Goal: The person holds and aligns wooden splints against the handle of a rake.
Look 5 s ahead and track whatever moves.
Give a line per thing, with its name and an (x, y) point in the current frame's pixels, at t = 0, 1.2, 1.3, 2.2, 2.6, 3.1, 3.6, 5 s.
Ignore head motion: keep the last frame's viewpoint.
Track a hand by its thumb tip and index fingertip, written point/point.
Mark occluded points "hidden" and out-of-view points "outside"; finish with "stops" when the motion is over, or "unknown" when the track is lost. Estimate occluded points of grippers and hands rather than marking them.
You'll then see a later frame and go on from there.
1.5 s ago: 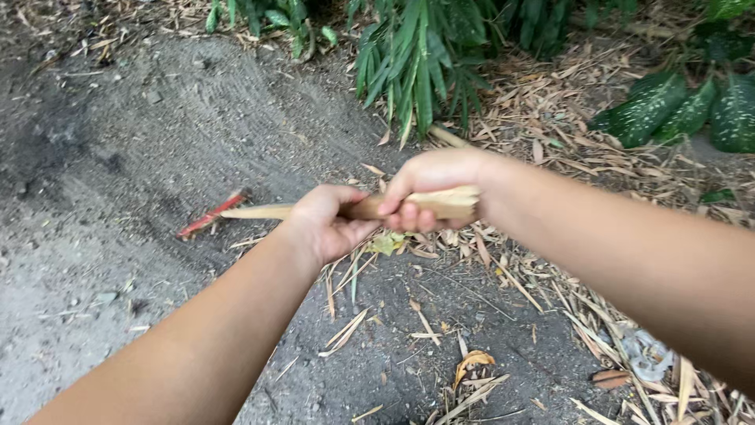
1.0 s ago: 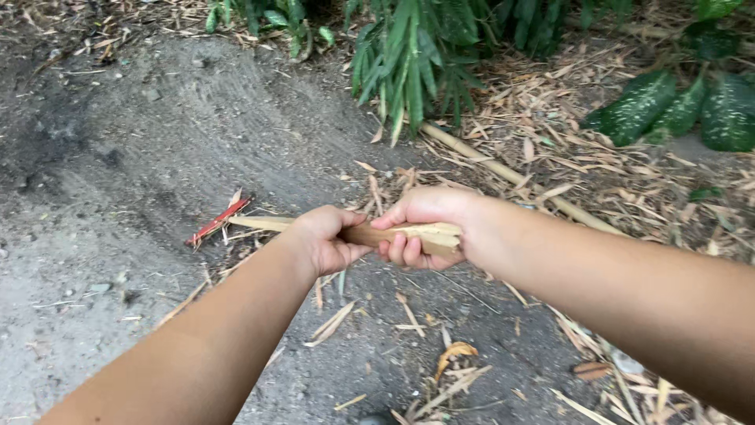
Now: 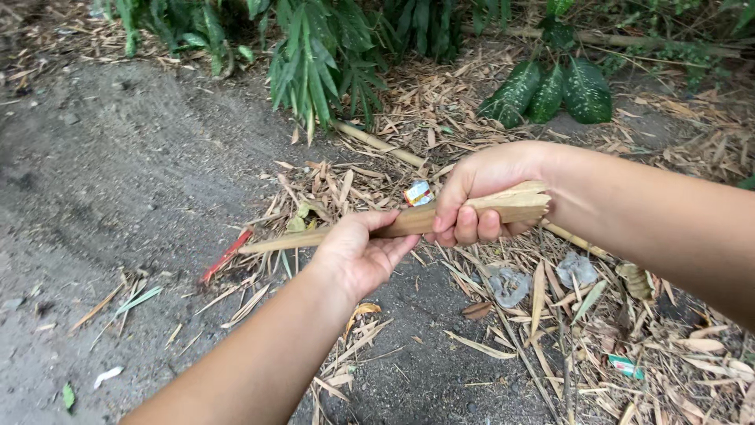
rake with wooden handle and red head: (316, 237) (106, 250) (116, 251) (257, 354) (260, 385) (104, 333) outside (60, 414)
left hand: (390, 210)/(398, 214) (189, 227)/(206, 236) (203, 226)/(221, 236) (357, 302)/(371, 304) (365, 314)/(385, 310) (217, 282)/(238, 285) (95, 236)/(115, 240) (200, 332)/(224, 329)
right hand: (440, 223)/(448, 234) (182, 234)/(193, 254) (188, 238)/(196, 254) (379, 352)/(394, 357) (423, 374)/(434, 376) (234, 324)/(245, 319) (87, 267)/(100, 261) (208, 404)/(217, 405)

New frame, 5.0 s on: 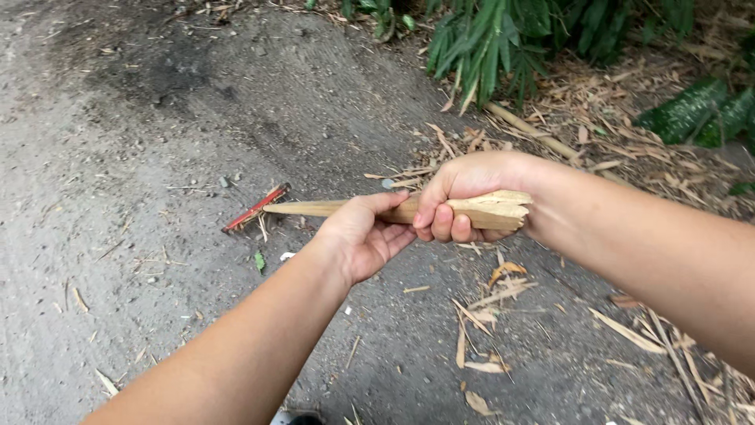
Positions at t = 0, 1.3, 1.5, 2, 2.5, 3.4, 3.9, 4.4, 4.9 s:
rake with wooden handle and red head: (326, 209) (240, 138) (245, 148) (294, 185) (346, 222) (284, 145) (296, 168) (364, 244) (369, 257)
left hand: (398, 191)/(409, 197) (285, 149)/(294, 155) (295, 161)/(306, 166) (355, 188)/(367, 197) (421, 201)/(429, 207) (336, 149)/(343, 158) (356, 171)/(364, 182) (432, 234)/(438, 240) (440, 232)/(442, 234)
right hand: (421, 219)/(427, 221) (282, 145)/(289, 150) (291, 157)/(299, 163) (362, 188)/(367, 198) (444, 215)/(458, 229) (332, 149)/(338, 160) (369, 170)/(361, 190) (451, 254)/(460, 270) (482, 277)/(488, 284)

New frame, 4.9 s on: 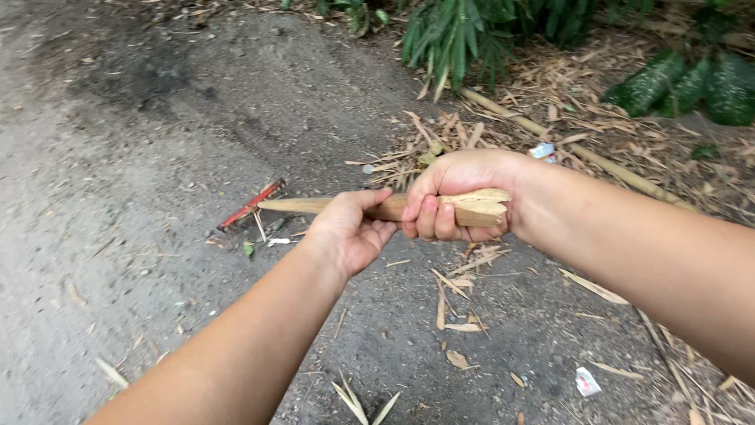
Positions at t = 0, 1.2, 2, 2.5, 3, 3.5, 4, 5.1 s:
rake with wooden handle and red head: (319, 205) (124, 188) (232, 223) (244, 236) (172, 167) (166, 144) (168, 170) (149, 271)
left hand: (382, 188)/(387, 191) (181, 183)/(195, 184) (286, 204)/(303, 205) (318, 205)/(329, 206) (238, 153)/(248, 158) (212, 151)/(227, 154) (223, 173)/(242, 177) (242, 237)/(253, 238)
right hand: (406, 212)/(411, 218) (189, 185)/(194, 186) (310, 215)/(317, 220) (345, 228)/(354, 234) (247, 164)/(253, 166) (207, 146)/(213, 157) (231, 162)/(227, 179) (245, 265)/(254, 276)

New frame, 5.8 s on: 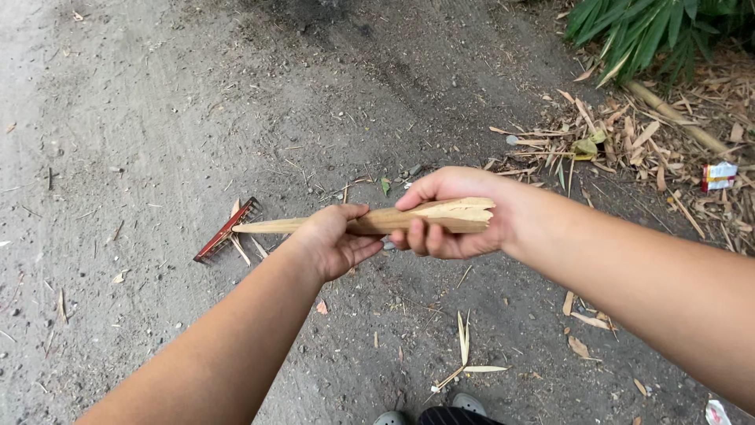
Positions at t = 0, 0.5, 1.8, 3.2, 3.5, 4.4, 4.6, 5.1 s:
rake with wooden handle and red head: (300, 224) (294, 266) (435, 271) (403, 258) (443, 292) (384, 244) (393, 257) (443, 295)
left hand: (361, 207)/(371, 219) (360, 247)/(363, 257) (410, 238)/(416, 238) (403, 238)/(410, 243) (435, 256)/(436, 259) (376, 221)/(387, 224) (383, 233)/(394, 239) (430, 264)/(437, 270)
right hand: (399, 206)/(392, 233) (394, 262)/(387, 284) (495, 269)/(495, 297) (434, 265)/(428, 284) (479, 339)/(490, 345) (399, 251)/(405, 265) (400, 263)/(406, 282) (460, 329)/(480, 345)

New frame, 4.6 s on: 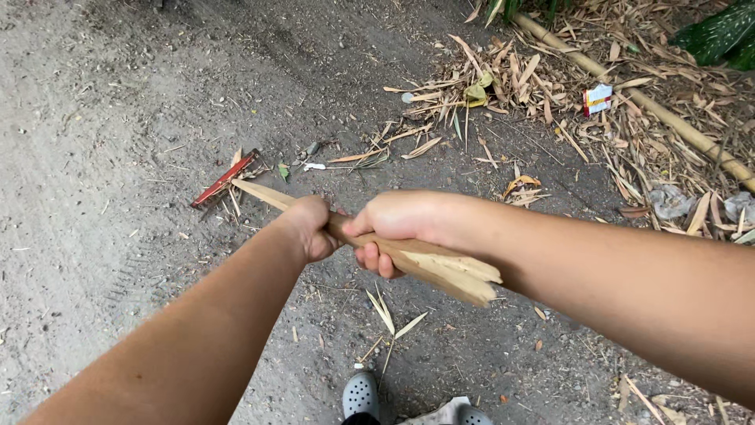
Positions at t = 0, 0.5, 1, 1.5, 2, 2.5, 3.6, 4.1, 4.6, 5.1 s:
rake with wooden handle and red head: (337, 226) (390, 249) (383, 247) (318, 282) (395, 331) (434, 324) (330, 247) (414, 322) (377, 269) (318, 162)
left hand: (325, 205)/(337, 208) (376, 224)/(384, 228) (358, 213)/(364, 216) (279, 249)/(307, 257) (369, 290)/(380, 294) (389, 276)/(394, 282) (306, 220)/(329, 225) (382, 268)/(412, 269) (392, 237)/(395, 230) (338, 161)/(339, 154)
right hand: (342, 229)/(352, 245) (406, 276)/(426, 285) (402, 285)/(425, 285) (333, 298)/(345, 308) (412, 359)/(436, 386) (469, 383)/(496, 392) (344, 228)/(337, 272) (426, 334)/(461, 378) (469, 313)/(503, 340) (353, 181)/(373, 200)

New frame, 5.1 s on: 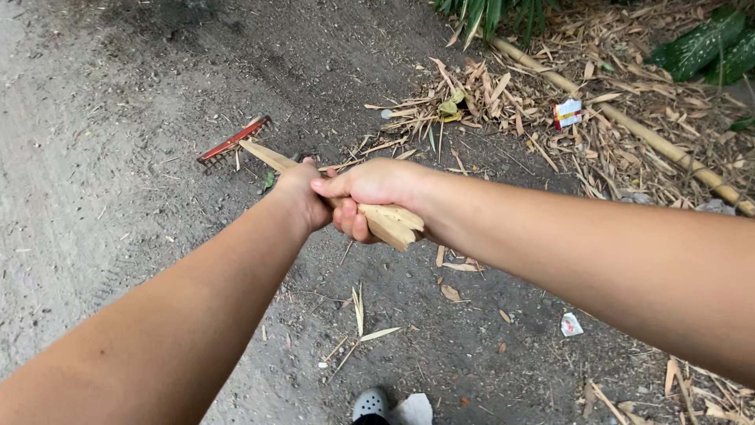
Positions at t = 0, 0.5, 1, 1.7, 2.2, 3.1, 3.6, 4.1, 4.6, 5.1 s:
rake with wooden handle and red head: (285, 166) (295, 178) (357, 253) (425, 310) (365, 172) (391, 208) (504, 363) (486, 258) (398, 139) (403, 156)
left hand: (310, 168)/(313, 160) (334, 186)/(351, 194) (400, 237)/(420, 244) (469, 264)/(486, 273) (399, 158)/(422, 169) (427, 206)/(446, 216) (549, 291)/(564, 299) (523, 219)/(537, 228) (429, 142)/(449, 154) (433, 163)/(453, 175)
right hand: (313, 184)/(332, 203) (344, 192)/(348, 210) (439, 278)/(455, 302) (553, 384)/(568, 392) (433, 201)/(449, 210) (475, 227)/(479, 247) outside (636, 316)/(662, 330) (458, 154)/(472, 162) (485, 167)/(483, 179)

